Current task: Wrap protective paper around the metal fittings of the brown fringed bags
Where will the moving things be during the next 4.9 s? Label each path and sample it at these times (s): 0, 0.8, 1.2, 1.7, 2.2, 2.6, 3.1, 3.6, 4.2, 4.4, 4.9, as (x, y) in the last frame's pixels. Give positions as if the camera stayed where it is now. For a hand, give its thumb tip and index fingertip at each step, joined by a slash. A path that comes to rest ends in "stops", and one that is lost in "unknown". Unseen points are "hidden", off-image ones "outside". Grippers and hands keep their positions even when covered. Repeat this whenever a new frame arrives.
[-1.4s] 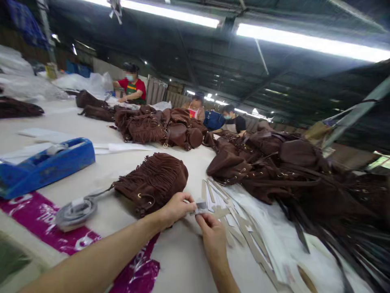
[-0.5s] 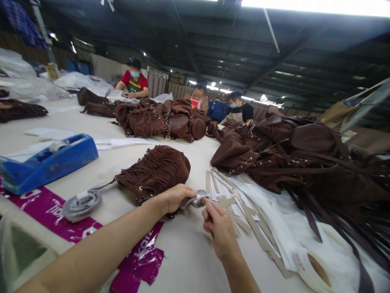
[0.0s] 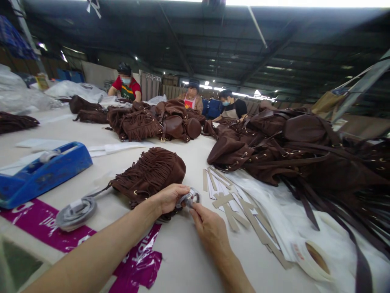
left hand: (193, 191)/(191, 195) (199, 192)/(191, 197) (199, 193)/(191, 199) (199, 197)/(191, 200) (199, 196)/(192, 200) (198, 201)/(194, 206) (198, 201)/(194, 206) (197, 199)/(193, 204) (199, 201)/(195, 206) (200, 202)/(197, 208) (199, 205)/(201, 210)
right hand: (193, 211)/(190, 211) (196, 212)/(190, 205) (198, 203)/(195, 201) (199, 207)/(202, 212) (199, 205)/(198, 208) (201, 205)/(202, 212) (197, 209)/(197, 211) (195, 211)/(200, 216) (193, 209)/(196, 212) (195, 205)/(198, 212) (199, 212)/(204, 214)

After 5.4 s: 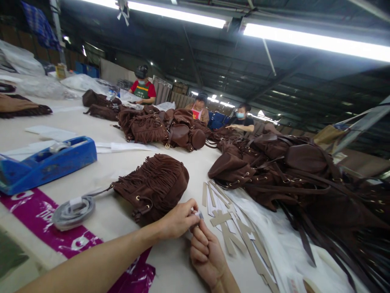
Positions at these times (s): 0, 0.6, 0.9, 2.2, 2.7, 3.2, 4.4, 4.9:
brown fringed bag: (152, 187) (155, 189) (156, 189) (161, 195) (154, 171) (152, 171) (166, 174) (163, 175)
left hand: (197, 219)/(198, 217) (197, 217)/(197, 208) (200, 218)/(203, 220) (122, 211)/(139, 192) (144, 198)/(156, 188) (148, 201)/(157, 199) (157, 198)/(158, 197) (155, 203)/(152, 203)
right hand: (203, 223)/(203, 237) (207, 223)/(201, 227) (207, 222)/(201, 228) unknown

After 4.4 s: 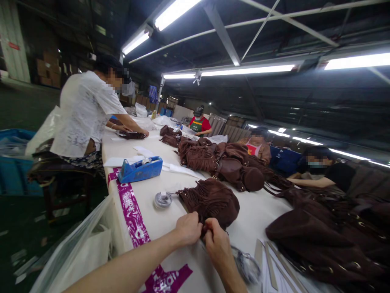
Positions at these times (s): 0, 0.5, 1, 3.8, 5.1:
brown fringed bag: (210, 203) (207, 203) (202, 204) (198, 208) (200, 207)
white protective paper sheet: hidden hidden hidden outside (187, 256)
left hand: (198, 225)/(198, 224) (196, 229)/(194, 227) (195, 245)/(194, 242) (194, 235)/(195, 240) (191, 244)/(189, 246)
right hand: (206, 233)/(201, 225) (213, 230)/(205, 214) (215, 235)/(206, 217) outside (195, 249)/(188, 245)

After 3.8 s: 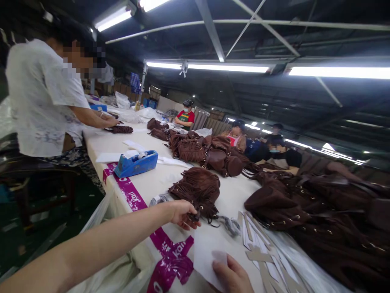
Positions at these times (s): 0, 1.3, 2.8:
white protective paper sheet: (209, 259) (193, 229) (192, 226)
right hand: (212, 258)/(211, 253) (200, 222)/(193, 221) (192, 221)/(195, 224)

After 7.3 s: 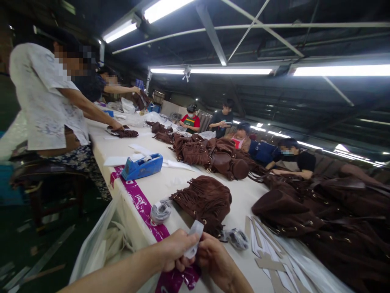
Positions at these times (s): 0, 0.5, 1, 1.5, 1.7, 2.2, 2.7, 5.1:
brown fringed bag: (204, 203) (206, 206) (208, 211) (209, 208) (208, 209) (210, 205) (175, 173) (199, 187)
white protective paper sheet: (194, 238) (198, 245) (187, 233) (187, 233) (187, 233) (200, 237) (183, 169) (210, 191)
left hand: (204, 231)/(195, 251) (205, 237)/(198, 262) (186, 213)/(193, 207) (185, 204)/(193, 206) (180, 212)/(186, 218) (201, 239)/(209, 228) (182, 194)/(187, 184) (193, 187)/(196, 188)
right hand: (196, 243)/(195, 241) (201, 236)/(191, 241) unknown

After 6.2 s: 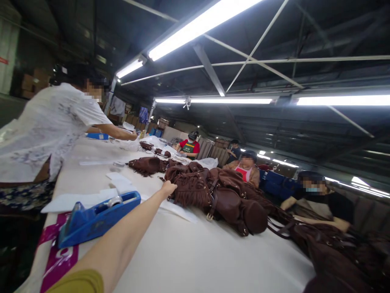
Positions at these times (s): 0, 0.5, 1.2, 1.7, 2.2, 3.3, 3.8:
brown fringed bag: (192, 192) (193, 191) outside outside (199, 292) (204, 286) (203, 272)

